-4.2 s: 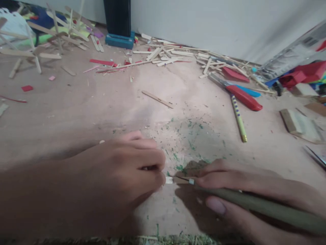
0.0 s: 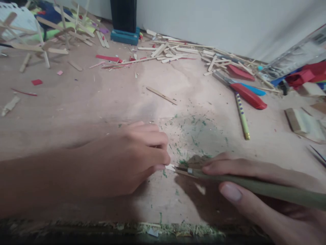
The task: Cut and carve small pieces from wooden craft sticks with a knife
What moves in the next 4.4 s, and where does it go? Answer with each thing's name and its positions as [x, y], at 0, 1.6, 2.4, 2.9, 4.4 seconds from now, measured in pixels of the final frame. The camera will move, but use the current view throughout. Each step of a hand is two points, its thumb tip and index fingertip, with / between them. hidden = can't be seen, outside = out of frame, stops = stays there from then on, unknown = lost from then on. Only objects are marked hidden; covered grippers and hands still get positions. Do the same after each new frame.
craft knife with olive handle: [247, 183] [231, 174] [223, 181] [224, 182] [221, 182]
left hand: [162, 159]/[164, 170] [159, 157]/[158, 174] [157, 155]/[152, 175] [153, 156]/[148, 177] [157, 156]/[148, 175]
right hand: [216, 175]/[206, 173] [222, 170]/[219, 167] [216, 179]/[199, 183] [221, 178]/[200, 174] [218, 176]/[197, 174]

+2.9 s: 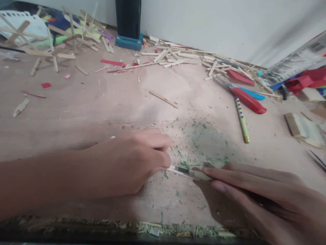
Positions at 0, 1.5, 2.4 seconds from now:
right hand: [221, 180]/[200, 176] [218, 178]/[197, 176] [216, 178]/[193, 176]

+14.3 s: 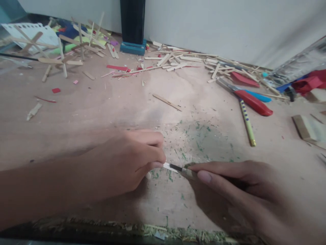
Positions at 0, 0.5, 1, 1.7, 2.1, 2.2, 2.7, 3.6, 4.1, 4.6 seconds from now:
craft knife with olive handle: [209, 178] [211, 177] [196, 177] [202, 180] [212, 178] [211, 178] [196, 176] [203, 179] [208, 177] [204, 178]
right hand: [197, 171]/[203, 199] [200, 170]/[193, 176] [202, 185]/[190, 193] [200, 171]/[195, 184] [204, 177]/[189, 183] [203, 174]/[188, 181] [209, 186]/[191, 189] [194, 172]/[198, 195] [197, 170]/[188, 181] [197, 182]/[187, 178]

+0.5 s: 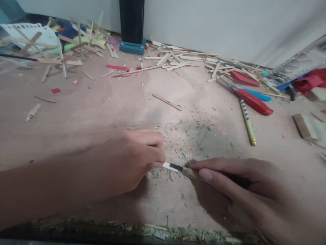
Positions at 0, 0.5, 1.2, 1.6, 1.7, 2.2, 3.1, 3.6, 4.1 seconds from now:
craft knife with olive handle: [211, 177] [196, 177] [202, 179] [212, 178] [212, 178] [196, 176] [204, 179] [208, 177] [204, 178]
right hand: [201, 169]/[193, 176] [202, 185]/[191, 193] [200, 171]/[195, 184] [205, 177]/[189, 183] [204, 174]/[188, 181] [209, 186]/[191, 188] [195, 172]/[199, 195] [197, 170]/[189, 181] [198, 182]/[187, 178]

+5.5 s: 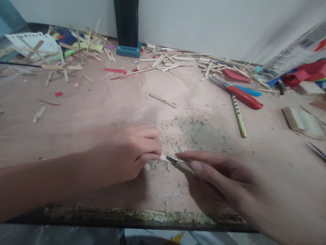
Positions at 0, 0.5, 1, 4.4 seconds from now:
wooden craft stick: [167, 158] [166, 158] [167, 159] [165, 151]
left hand: [158, 147]/[155, 163] [157, 149]/[155, 163] [158, 150]/[156, 162] [156, 144]/[155, 154]

